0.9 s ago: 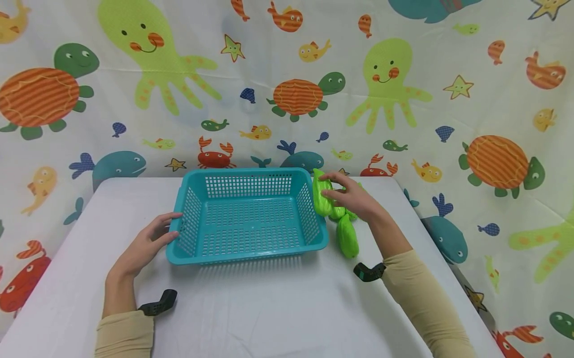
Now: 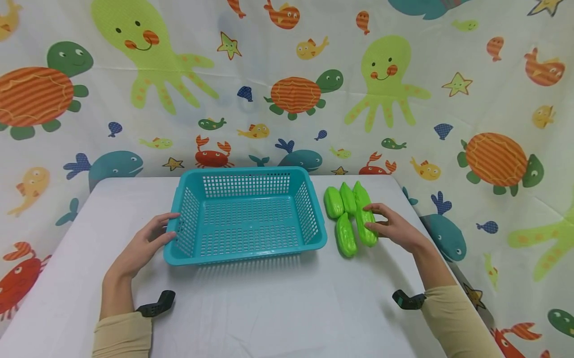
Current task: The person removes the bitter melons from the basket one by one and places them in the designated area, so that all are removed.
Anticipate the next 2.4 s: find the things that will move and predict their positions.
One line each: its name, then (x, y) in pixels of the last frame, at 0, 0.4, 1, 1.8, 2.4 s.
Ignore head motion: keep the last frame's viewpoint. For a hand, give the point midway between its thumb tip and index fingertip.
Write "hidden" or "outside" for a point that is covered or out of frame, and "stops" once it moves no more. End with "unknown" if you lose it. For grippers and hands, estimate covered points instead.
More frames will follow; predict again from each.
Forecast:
green toy bitter melon: (366, 227) (370, 234) (369, 240) stops
right hand: (361, 218) (364, 226) (361, 232) (361, 231) (367, 226)

